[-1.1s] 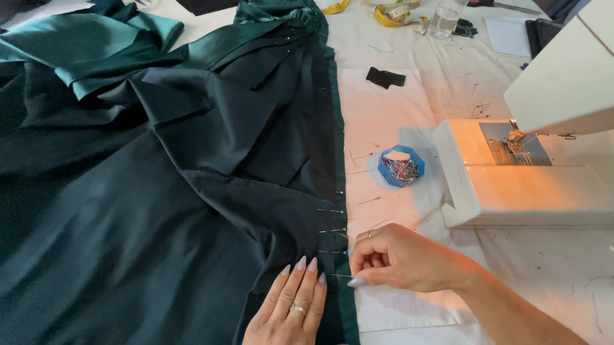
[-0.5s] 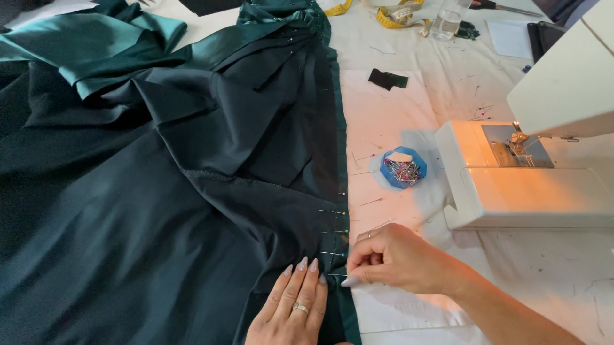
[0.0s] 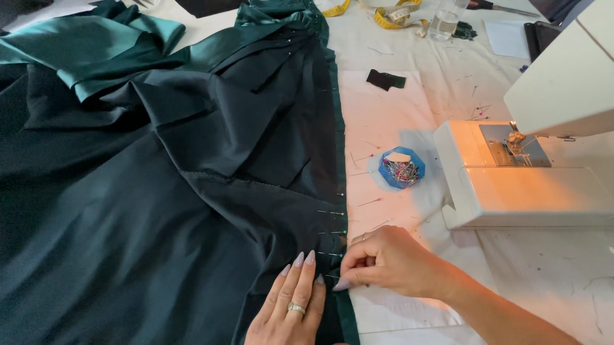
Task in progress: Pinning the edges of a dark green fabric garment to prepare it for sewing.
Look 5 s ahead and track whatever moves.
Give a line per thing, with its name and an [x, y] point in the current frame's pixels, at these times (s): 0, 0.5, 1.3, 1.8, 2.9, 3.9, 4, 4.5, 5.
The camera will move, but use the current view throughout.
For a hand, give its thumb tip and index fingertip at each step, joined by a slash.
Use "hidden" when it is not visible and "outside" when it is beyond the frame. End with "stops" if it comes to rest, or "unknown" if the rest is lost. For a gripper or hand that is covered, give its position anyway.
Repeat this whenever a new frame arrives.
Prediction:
straight sewing pin: hidden hidden [392, 248] [393, 242] [372, 276] [343, 301] stops
left hand: [357, 342]/[325, 279] [356, 342]/[326, 269] [321, 342]/[330, 326] outside/[335, 319] outside/[346, 332] outside/[334, 330] outside/[335, 333] outside/[335, 335] outside/[337, 333]
right hand: [337, 283]/[347, 287] [364, 268]/[363, 266] [401, 254]/[402, 246] [397, 244]/[400, 248] [376, 276]/[374, 280] [362, 298]/[354, 298] [362, 298]/[353, 299] [364, 297]/[361, 303] [356, 317]/[353, 311]

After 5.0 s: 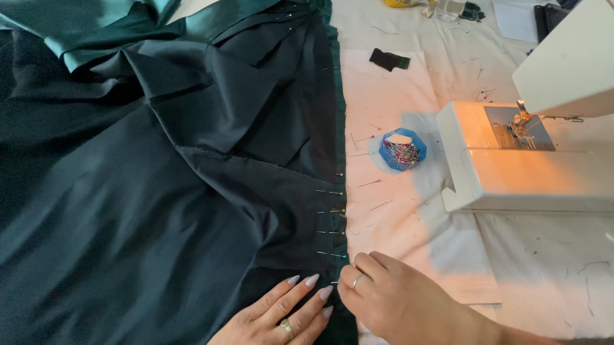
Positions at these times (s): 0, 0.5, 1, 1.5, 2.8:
straight sewing pin: [337, 282] [342, 283] [339, 285] [335, 284] [322, 283]
left hand: [313, 333]/[332, 310] [314, 335]/[332, 311] [313, 330]/[332, 311] [311, 332]/[330, 311] [304, 321]/[327, 309]
right hand: [351, 295]/[349, 290] [354, 286]/[362, 276] [352, 281]/[352, 292] [349, 283]/[346, 290] [332, 283]/[351, 271]

